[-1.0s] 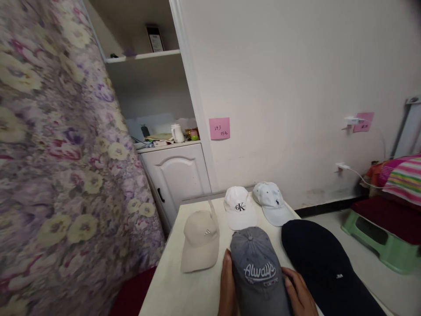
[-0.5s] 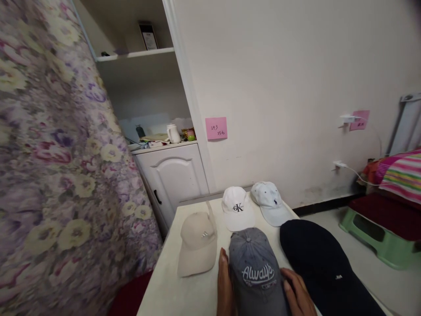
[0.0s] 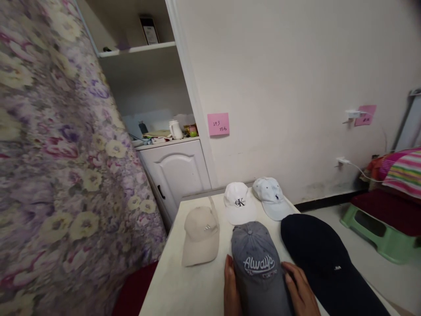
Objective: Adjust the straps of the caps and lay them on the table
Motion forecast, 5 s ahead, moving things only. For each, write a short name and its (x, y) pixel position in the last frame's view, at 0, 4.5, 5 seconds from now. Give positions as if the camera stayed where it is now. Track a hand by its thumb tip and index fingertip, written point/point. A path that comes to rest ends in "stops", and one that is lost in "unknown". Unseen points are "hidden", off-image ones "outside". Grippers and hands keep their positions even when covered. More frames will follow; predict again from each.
beige baseball cap: (201, 234) outside outside
right hand: (287, 276)/(281, 265) outside unknown

